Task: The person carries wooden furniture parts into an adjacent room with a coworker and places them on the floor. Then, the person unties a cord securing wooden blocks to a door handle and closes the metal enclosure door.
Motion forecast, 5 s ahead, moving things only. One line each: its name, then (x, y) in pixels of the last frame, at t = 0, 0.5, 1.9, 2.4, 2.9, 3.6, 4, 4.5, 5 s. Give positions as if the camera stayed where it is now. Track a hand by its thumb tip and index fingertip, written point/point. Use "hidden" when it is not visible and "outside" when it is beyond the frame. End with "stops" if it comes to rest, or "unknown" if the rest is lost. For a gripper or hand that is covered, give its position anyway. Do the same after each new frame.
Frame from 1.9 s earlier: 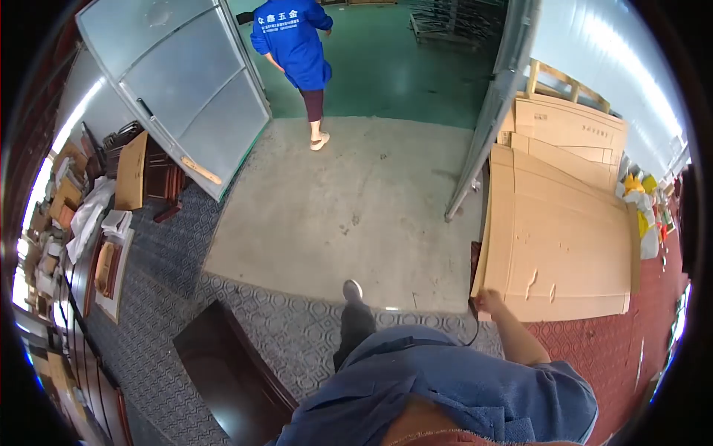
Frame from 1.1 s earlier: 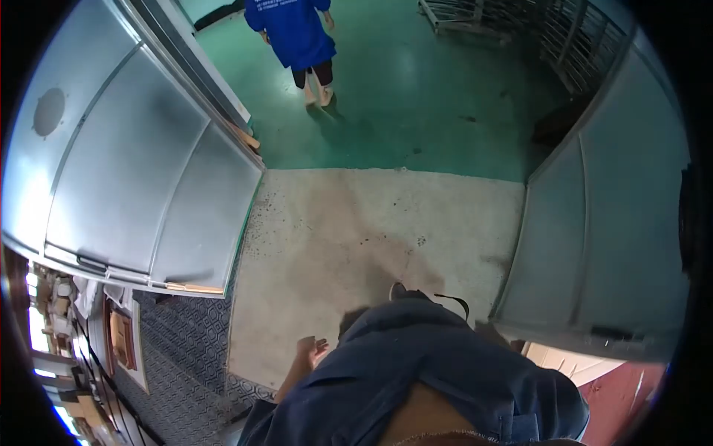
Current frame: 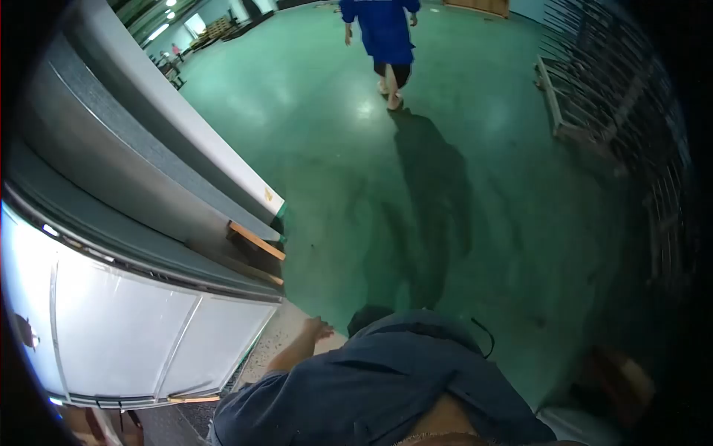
left hand: (321, 317)/(326, 321) (369, 209)/(371, 214) (379, 38)/(382, 43) (392, 56)/(391, 59) (397, 19)/(398, 22) (407, 22)/(406, 24) (411, 4)/(411, 6) (412, 9)/(410, 11) outside/(412, 0)
right hand: (477, 357)/(479, 361) (511, 202)/(508, 210) (458, 64)/(458, 68) (458, 33)/(458, 35) (448, 25)/(449, 28) (456, 5)/(455, 7) (448, 6)/(448, 8) outside/(452, 1) outside

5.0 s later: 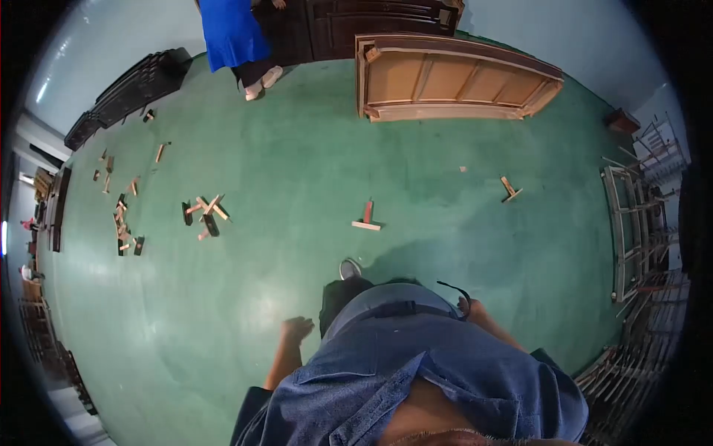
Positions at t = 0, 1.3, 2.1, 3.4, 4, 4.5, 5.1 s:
dark carved wooden panel with corner cutouts: (381, 18) (381, 18) (381, 18) (390, 14) (396, 39) (397, 40) (436, 28)
left hand: (302, 315)/(304, 314) (257, 117)/(256, 120) (312, 16)/(312, 20) (370, 1)/outside (378, 20)/(379, 19) (379, 18)/(379, 20) (432, 2)/(426, 7)
right hand: (461, 297)/(459, 305) (337, 36)/(341, 40) (365, 4)/(371, 7) (399, 3)/outside (411, 21)/(406, 22) (411, 25)/(406, 25) (459, 18)/(451, 19)

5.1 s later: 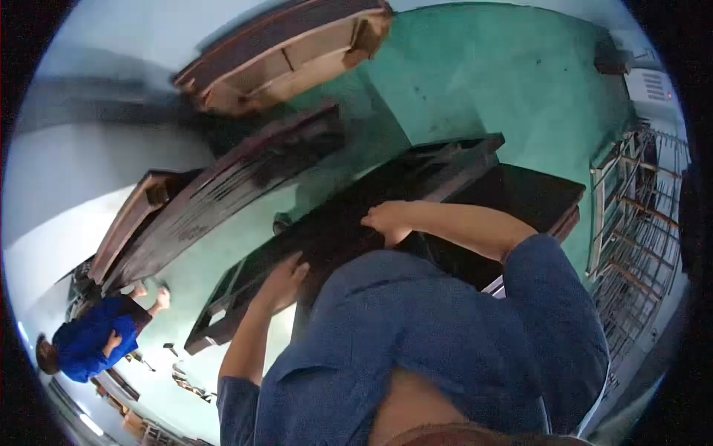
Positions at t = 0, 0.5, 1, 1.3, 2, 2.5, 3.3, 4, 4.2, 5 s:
dark carved wooden panel with corner cutouts: (338, 232) (433, 156) (497, 98) (513, 71) (535, 31) (500, 0) outside outside outside outside
left hand: (307, 266)/(299, 256) (400, 194)/(387, 188) (515, 98)/(497, 99) (538, 71)/(521, 73) (551, 23)/(537, 26) outside outside (518, 48)/(518, 56) (535, 72)/(537, 77) (507, 123)/(504, 118)
right hand: (390, 250)/(369, 228) (481, 177)/(466, 163) (558, 96)/(538, 84) (577, 77)/(557, 61) (578, 40)/(562, 30) (549, 8)/(533, 1) outside outside outside outside

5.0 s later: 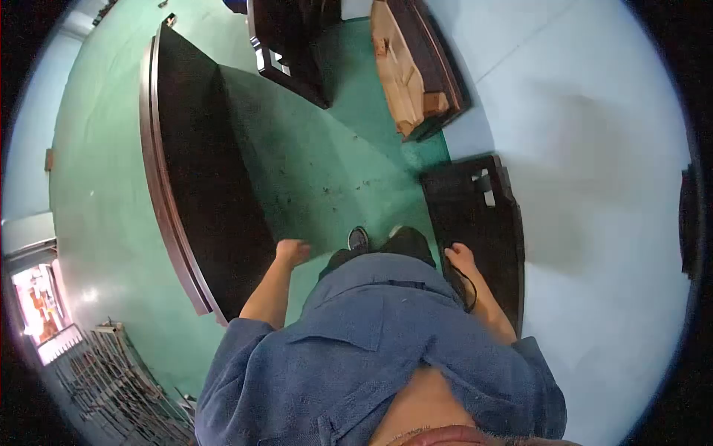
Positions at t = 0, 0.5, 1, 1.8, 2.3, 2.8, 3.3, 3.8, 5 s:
dark carved wooden panel with corner cutouts: (287, 39) (287, 39) (269, 20) outside outside outside outside outside outside
left hand: (299, 242)/(306, 244) (244, 188)/(257, 191) (152, 143)/(154, 143) (152, 97)/(159, 98) (157, 81)/(161, 80) (140, 73)/(148, 72) (136, 50)/(138, 51) (134, 38)/(139, 39) (127, 56)/(131, 57)
right hand: (447, 252)/(454, 247) (380, 125)/(387, 131) (260, 64)/(283, 60) (241, 30)/(244, 33) (218, 6)/(222, 8) outside outside outside (171, 2)/(173, 1)

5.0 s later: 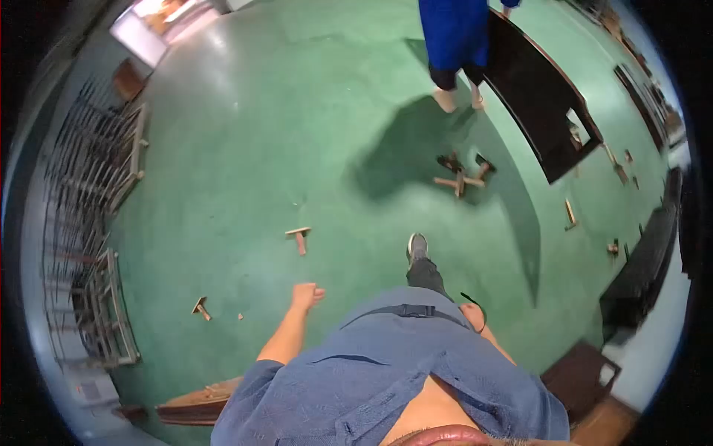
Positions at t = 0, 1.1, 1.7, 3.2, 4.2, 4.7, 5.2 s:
left hand: (313, 283)/(317, 283) (274, 132)/(279, 135) (277, 141)/(275, 149) (211, 65)/(212, 70) (196, 65)/(195, 69) (177, 54)/(178, 54) (179, 56)/(179, 58)
right hand: (461, 307)/(461, 312) (398, 94)/(400, 98) (327, 41)/(327, 42) (252, 23)/(253, 23) (220, 22)/(221, 23) (211, 27)/(211, 27) (202, 24)/(202, 24)

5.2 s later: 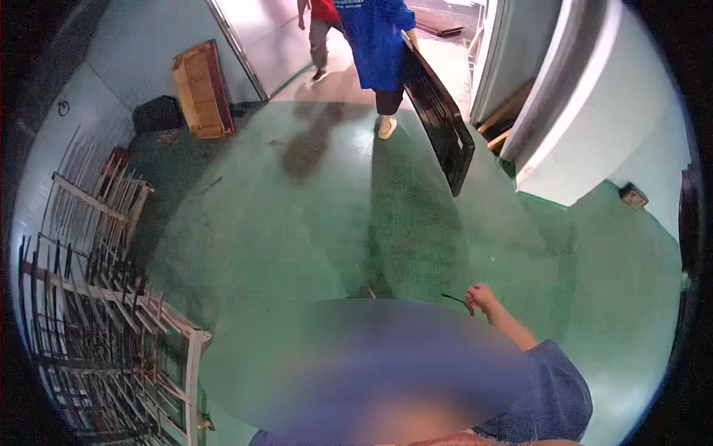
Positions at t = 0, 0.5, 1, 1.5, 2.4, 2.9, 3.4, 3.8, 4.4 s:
left hand: (329, 357)/(326, 357) (314, 243)/(318, 246) (316, 179)/(314, 183) (336, 130)/(338, 133) (358, 55)/(361, 59) (372, 49)/(368, 50) (381, 30)/(383, 32) (388, 22)/(388, 24) (395, 12)/(395, 15)
right hand: (468, 293)/(469, 297) (453, 232)/(453, 237) (437, 182)/(438, 187) (431, 88)/(431, 91) (434, 47)/(433, 49) (431, 37)/(431, 39) (434, 29)/(434, 31) (440, 20)/(439, 22) (431, 16)/(431, 18)

